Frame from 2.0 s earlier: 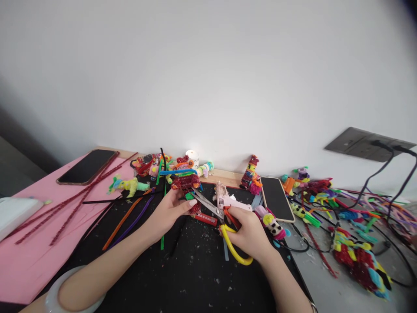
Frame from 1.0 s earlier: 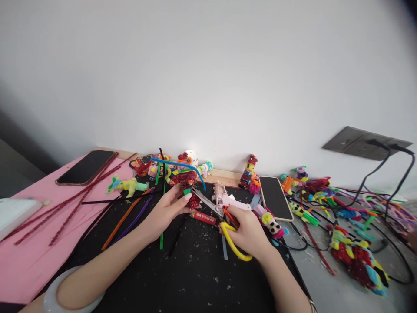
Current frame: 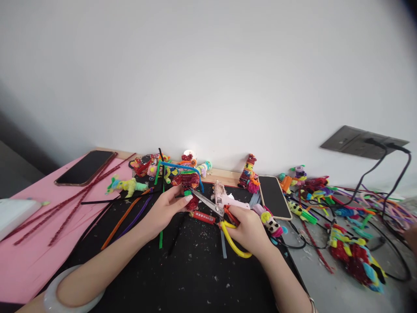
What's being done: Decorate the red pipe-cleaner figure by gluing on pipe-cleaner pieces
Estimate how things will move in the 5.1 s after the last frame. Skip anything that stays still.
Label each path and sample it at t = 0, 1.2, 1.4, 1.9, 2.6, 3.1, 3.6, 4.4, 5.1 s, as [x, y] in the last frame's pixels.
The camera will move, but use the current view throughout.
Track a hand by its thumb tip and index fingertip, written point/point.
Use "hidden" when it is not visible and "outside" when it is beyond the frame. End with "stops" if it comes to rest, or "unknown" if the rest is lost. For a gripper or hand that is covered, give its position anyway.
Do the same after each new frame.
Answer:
red pipe-cleaner figure: [187, 178] [189, 178] [189, 179] [190, 179] [191, 180] [181, 175] [178, 174] [176, 185] [178, 184]
blue pipe cleaner: [186, 168] [189, 169] [189, 169] [189, 168] [191, 169] [186, 162] [183, 162] [172, 170] [174, 169]
left hand: [192, 195]/[195, 189] [192, 198]/[196, 186] [192, 198]/[196, 187] [193, 199]/[196, 188] [193, 200]/[196, 190] [187, 189]/[188, 181] [186, 187]/[186, 182] [191, 194]/[190, 188] [191, 196]/[190, 189]
right hand: [225, 222]/[232, 225] [222, 221]/[228, 217] [223, 221]/[228, 218] [218, 223]/[226, 214] [219, 220]/[229, 223] [225, 213]/[233, 215] [218, 224]/[226, 222] stops

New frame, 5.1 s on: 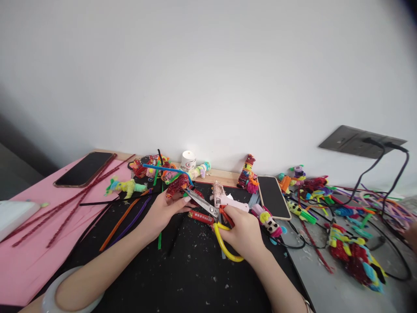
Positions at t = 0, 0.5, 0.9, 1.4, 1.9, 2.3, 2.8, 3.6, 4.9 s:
red pipe-cleaner figure: [176, 185] [175, 184] [175, 186] [175, 187] [177, 187] [177, 187] [170, 177] [144, 160] [181, 177]
scissors with yellow and red handles: [218, 216] [217, 215] [216, 214] [216, 215] [215, 214] [216, 215] [223, 211] [195, 219] [171, 231]
blue pipe cleaner: [172, 170] [171, 169] [170, 170] [171, 170] [173, 171] [173, 172] [166, 162] [153, 152] [205, 184]
left hand: [189, 197]/[189, 190] [189, 197]/[189, 192] [189, 197]/[189, 191] [190, 198]/[190, 192] [191, 198]/[190, 192] [191, 199]/[190, 193] [182, 188]/[180, 181] [157, 172]/[153, 169] [183, 189]/[181, 193]
right hand: [215, 223]/[227, 225] [215, 223]/[225, 223] [212, 224]/[222, 219] [210, 223]/[224, 224] [210, 224]/[221, 220] [210, 223]/[224, 223] [221, 218]/[231, 222] [199, 233]/[205, 223] [225, 204]/[222, 208]

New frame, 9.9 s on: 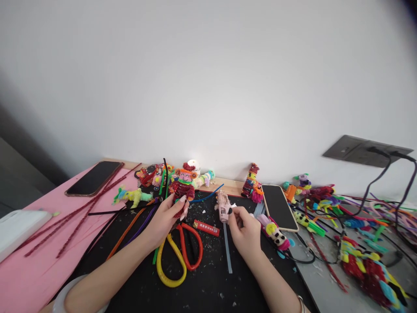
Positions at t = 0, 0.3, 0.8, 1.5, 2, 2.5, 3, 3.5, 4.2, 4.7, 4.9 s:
red pipe-cleaner figure: [183, 186] [181, 185] [168, 178] [143, 170] [134, 167] [118, 143] [104, 133] [76, 120] [134, 144] [179, 179] [182, 183]
blue pipe cleaner: [208, 195] [208, 195] [190, 203] [179, 196] [205, 188] stops
long orange pipe cleaner: [125, 233] [125, 233] [125, 233] [125, 233] [125, 233] [125, 233] [125, 233] [125, 233] [142, 219] [209, 202] [208, 213]
purple pipe cleaner: [139, 231] [139, 231] hidden hidden hidden [121, 245] [120, 199] [110, 219] [107, 219] stops
left hand: [189, 197]/[184, 205] [187, 195]/[183, 203] [178, 190]/[175, 193] [150, 177]/[153, 177] [143, 174]/[146, 175] [126, 151]/[136, 152] [111, 143]/[126, 144] [97, 137]/[114, 137] [140, 155]/[150, 153] [188, 188]/[192, 190] [194, 197]/[196, 193]
right hand: [232, 212]/[230, 218] [238, 208]/[235, 211] [205, 200]/[198, 197] [193, 183]/[188, 185] [170, 203]/[164, 202] [147, 215]/[146, 214] [153, 187]/[150, 186] [132, 202]/[130, 198] [165, 210]/[158, 210] [223, 211]/[212, 199] [220, 217]/[212, 206]

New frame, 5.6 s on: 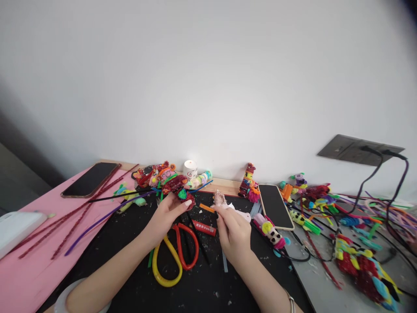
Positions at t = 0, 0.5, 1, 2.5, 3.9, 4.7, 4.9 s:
red pipe-cleaner figure: [176, 184] [180, 188] [174, 183] [174, 183] [189, 189] stops
long orange pipe cleaner: [208, 209] [255, 226] [254, 211] [150, 270] stops
small orange pipe-cleaner piece: [188, 199] [188, 199] [188, 199] hidden [205, 220] stops
left hand: [190, 200]/[190, 190] [192, 204]/[192, 193] [180, 196]/[180, 196] [183, 197]/[182, 190] [196, 222]/[202, 223] stops
right hand: [220, 216]/[211, 207] [243, 211]/[234, 201] [244, 206]/[234, 204] [193, 194]/[192, 197] [213, 223]/[211, 225] [210, 224]/[205, 222] [212, 223]/[207, 221]

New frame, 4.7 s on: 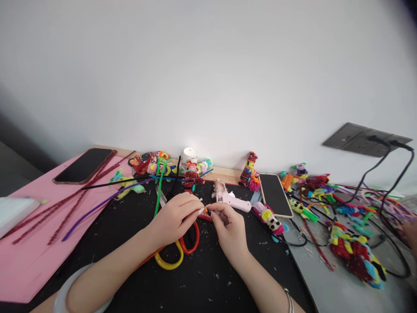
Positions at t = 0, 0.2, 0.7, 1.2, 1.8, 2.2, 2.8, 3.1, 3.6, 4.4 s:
small orange pipe-cleaner piece: [205, 210] [206, 209] [207, 208] [206, 207] [208, 206] [206, 208] [218, 203] [210, 205] [205, 211] hidden
left hand: [198, 210]/[205, 212] [198, 210]/[204, 213] [198, 210]/[204, 213] [198, 210]/[204, 213] [198, 211]/[204, 214] [199, 210]/[204, 214] [198, 213]/[201, 219] [197, 216]/[195, 221] [200, 212]/[203, 213] [189, 183]/[190, 189]
right hand: [212, 211]/[207, 209] [213, 211]/[208, 209] [214, 210]/[207, 207] [213, 212]/[206, 208] [212, 212]/[205, 204] [212, 212]/[204, 209] [221, 205]/[214, 203] [218, 207]/[211, 204] [210, 213]/[203, 212] [235, 208]/[229, 192]

